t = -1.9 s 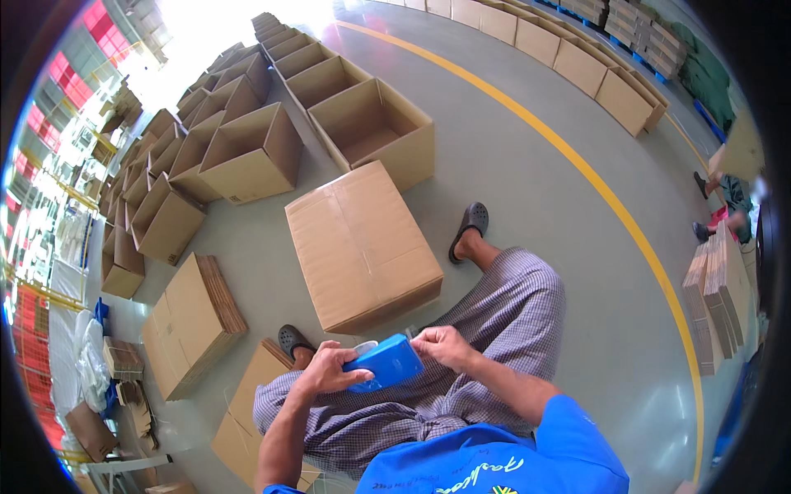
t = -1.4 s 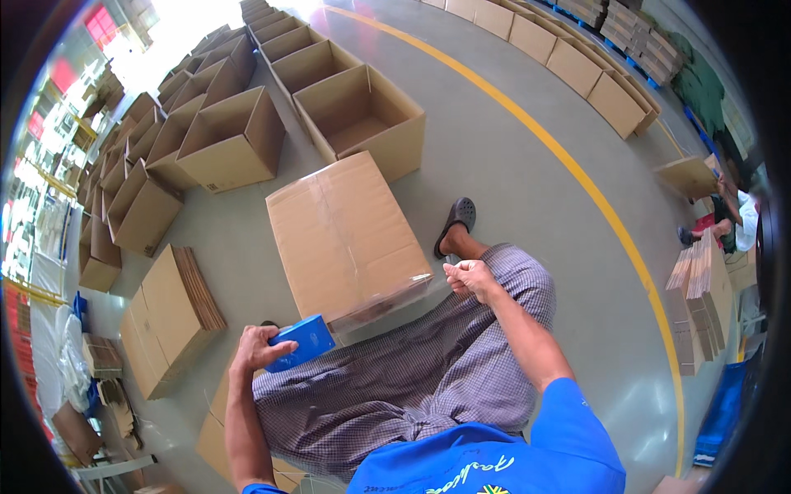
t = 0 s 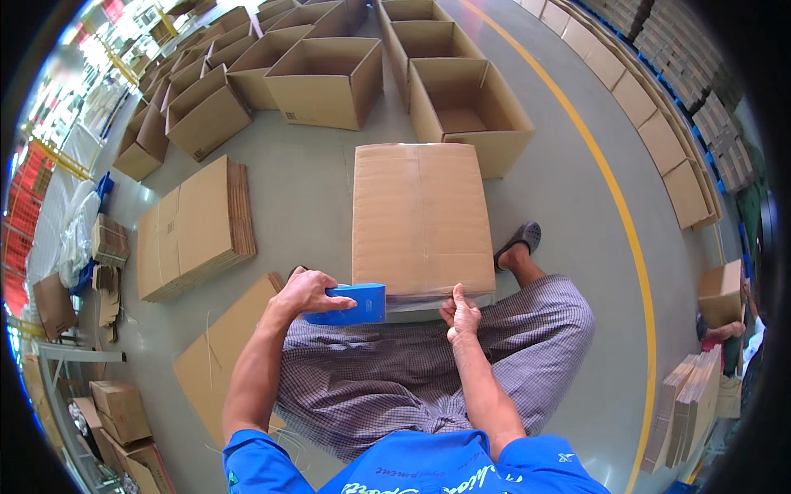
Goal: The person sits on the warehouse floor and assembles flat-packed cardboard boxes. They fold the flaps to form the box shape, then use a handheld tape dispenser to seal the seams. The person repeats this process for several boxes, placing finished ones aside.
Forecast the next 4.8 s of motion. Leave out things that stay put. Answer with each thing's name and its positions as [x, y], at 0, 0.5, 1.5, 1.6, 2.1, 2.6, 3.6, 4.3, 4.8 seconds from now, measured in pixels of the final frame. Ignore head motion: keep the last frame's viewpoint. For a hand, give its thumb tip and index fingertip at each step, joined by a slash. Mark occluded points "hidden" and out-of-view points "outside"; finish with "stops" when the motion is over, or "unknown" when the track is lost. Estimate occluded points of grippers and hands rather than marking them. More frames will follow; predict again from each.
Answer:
blue tape dispenser: [347, 304] [303, 300] [325, 315] [346, 319] [376, 228] [414, 237] stops
brown cardboard box: [420, 225] [420, 225] [420, 225] [420, 225] [420, 225] [420, 225] [431, 221] [427, 216] [424, 291]
left hand: [352, 305]/[324, 301] [313, 299]/[292, 291] [336, 306]/[317, 291] [347, 306]/[329, 287] [365, 247]/[354, 239] [408, 294]/[404, 287] [375, 291]/[365, 271] [379, 290]/[353, 279] [407, 299]/[405, 294]
right hand: [457, 285]/[455, 297] [460, 284]/[458, 297] [440, 278]/[437, 291] [443, 281]/[440, 294] [434, 310]/[437, 312] [437, 291]/[439, 281] [479, 287]/[492, 271] [459, 286]/[469, 282] [509, 281]/[502, 281]

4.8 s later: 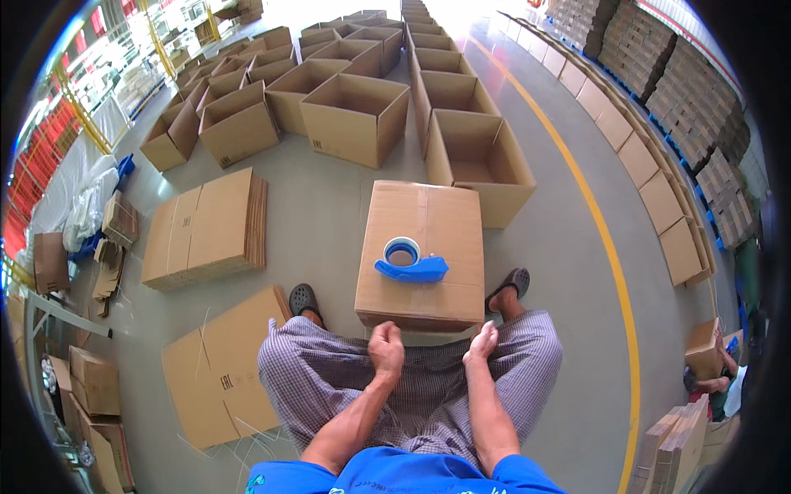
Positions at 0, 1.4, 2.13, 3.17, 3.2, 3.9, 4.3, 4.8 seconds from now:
blue tape dispenser: [409, 263] [404, 359] [420, 338] [421, 379] [420, 380] [413, 365] [410, 355] [422, 349]
left hand: [393, 326]/[392, 322] [392, 377]/[395, 357] [373, 376]/[388, 368] [371, 400]/[389, 395] [370, 400]/[388, 395] [367, 394]/[382, 387] [367, 389]/[380, 381] [374, 383]/[384, 373]
right hand: [490, 320]/[484, 322] [434, 369]/[436, 333] [436, 372]/[422, 356] [430, 400]/[428, 395] [429, 399]/[427, 394] [444, 399]/[442, 394] [451, 399]/[449, 393] [436, 394]/[432, 377]

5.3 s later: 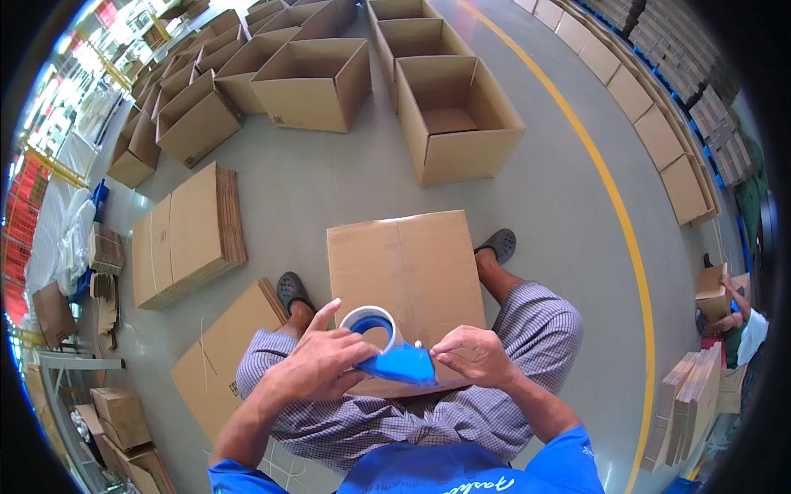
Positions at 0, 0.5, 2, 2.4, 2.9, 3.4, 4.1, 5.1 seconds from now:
blue tape dispenser: [386, 350] [378, 312] [272, 245] [272, 249] [252, 254] [295, 254] [329, 290] [414, 329]
left hand: [363, 375]/[379, 357] [368, 332]/[356, 308] [280, 240]/[259, 241] [279, 245]/[259, 248] [255, 251]/[243, 253] [304, 250]/[284, 249] [332, 317]/[322, 314] [371, 223]/[366, 228]
right hand: [441, 360]/[437, 352] [421, 301]/[416, 304] [470, 214]/[471, 221] [459, 210]/[478, 203] [429, 220]/[452, 198] [448, 217]/[479, 210] [404, 241]/[398, 230] [412, 215]/[417, 221]

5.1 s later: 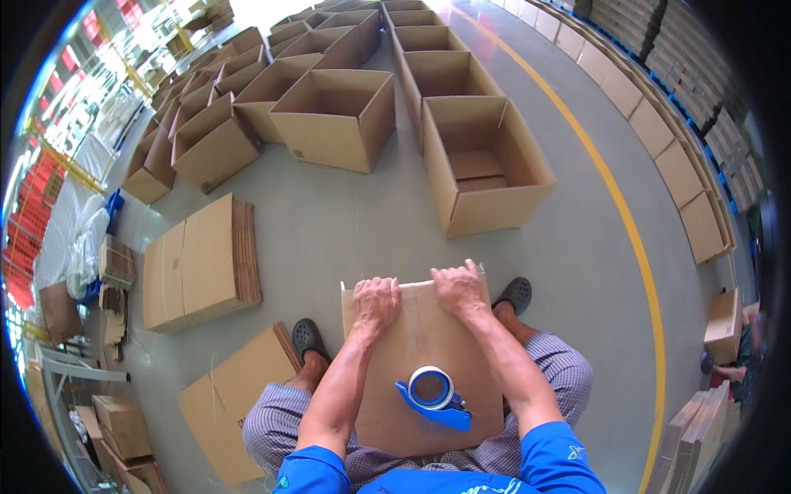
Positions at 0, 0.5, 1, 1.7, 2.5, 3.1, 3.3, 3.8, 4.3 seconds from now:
blue tape dispenser: [433, 398] [433, 398] [433, 398] [412, 390] [246, 383] [236, 381] [243, 377] [269, 366] [292, 356]
brown cardboard box: [423, 364] [423, 364] [422, 365] [410, 360] [371, 384] [447, 343] [507, 342] [524, 313] [536, 282]
left hand: [396, 282]/[389, 285] [352, 283]/[316, 270] [366, 278]/[363, 267] [396, 405]/[398, 396] [261, 387]/[261, 382] [243, 380]/[253, 370] [249, 375]/[257, 365] [273, 363]/[281, 354] [295, 353]/[298, 344]
right hand: [438, 275]/[442, 279] [477, 265]/[484, 275] [465, 262]/[471, 276] [477, 317]/[470, 319] [447, 356]/[438, 352] [540, 304]/[536, 294] [538, 308]/[564, 290] [512, 347]/[507, 343] [561, 333]/[564, 339]

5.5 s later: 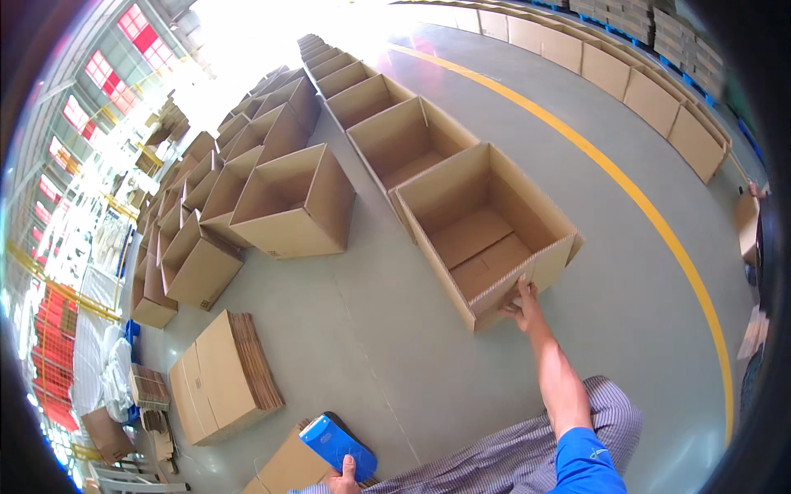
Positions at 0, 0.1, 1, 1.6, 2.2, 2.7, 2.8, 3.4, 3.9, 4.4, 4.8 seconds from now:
blue tape dispenser: [337, 447] [339, 447] outside outside outside outside outside outside outside outside hidden
brown cardboard box: [484, 235] [478, 231] [449, 212] stops
brown cardboard box with EAC mark: [287, 469] [287, 469] [287, 469] [287, 469] [287, 469] [287, 469] outside [314, 491] [306, 488] [300, 489] outside
left hand: [349, 456]/[346, 453] [350, 457]/[347, 456] [348, 493]/[339, 489] outside outside outside outside [374, 481]/[387, 475] [367, 475]/[381, 469] [364, 473]/[376, 469] outside
right hand: [522, 281]/[526, 285] [514, 270]/[520, 275] [452, 449]/[455, 440] [480, 468]/[483, 454] [502, 446]/[503, 432] [505, 452]/[508, 438] [502, 455]/[506, 440] [506, 455]/[512, 439] [500, 452]/[507, 437] [494, 456]/[501, 441] [459, 464]/[461, 449]

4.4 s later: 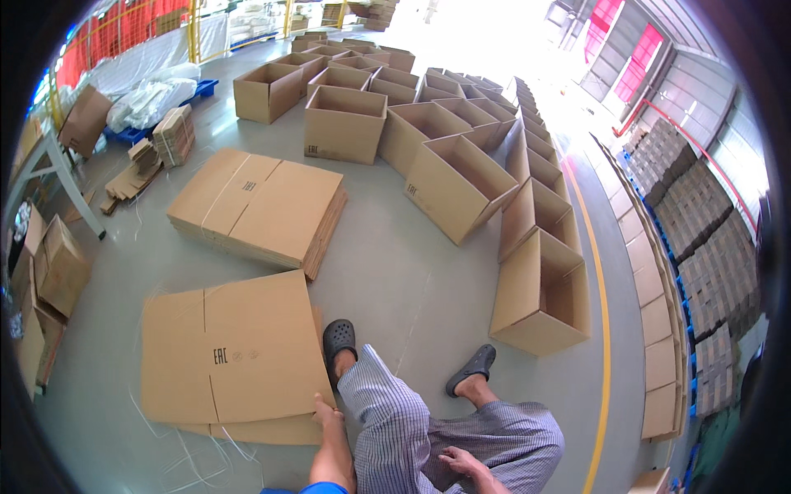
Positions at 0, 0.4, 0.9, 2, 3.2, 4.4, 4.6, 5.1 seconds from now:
brown cardboard box with EAC mark: [232, 352] [198, 370] [389, 380] [455, 335] [557, 431] [588, 489] [598, 479] [639, 474]
left hand: [315, 393]/[322, 398] [261, 402]/[253, 400] [354, 462]/[320, 424] [404, 361]/[403, 316] outside/[466, 478] [406, 470]/[412, 447] [413, 442]/[433, 413] [435, 433]/[470, 402]
right hand: [438, 458]/[443, 453] [424, 442]/[425, 434] [472, 419]/[472, 396] [414, 425]/[426, 416] [511, 348]/[503, 341] [557, 447]/[565, 431] [545, 482]/[558, 452] outside/[564, 479]

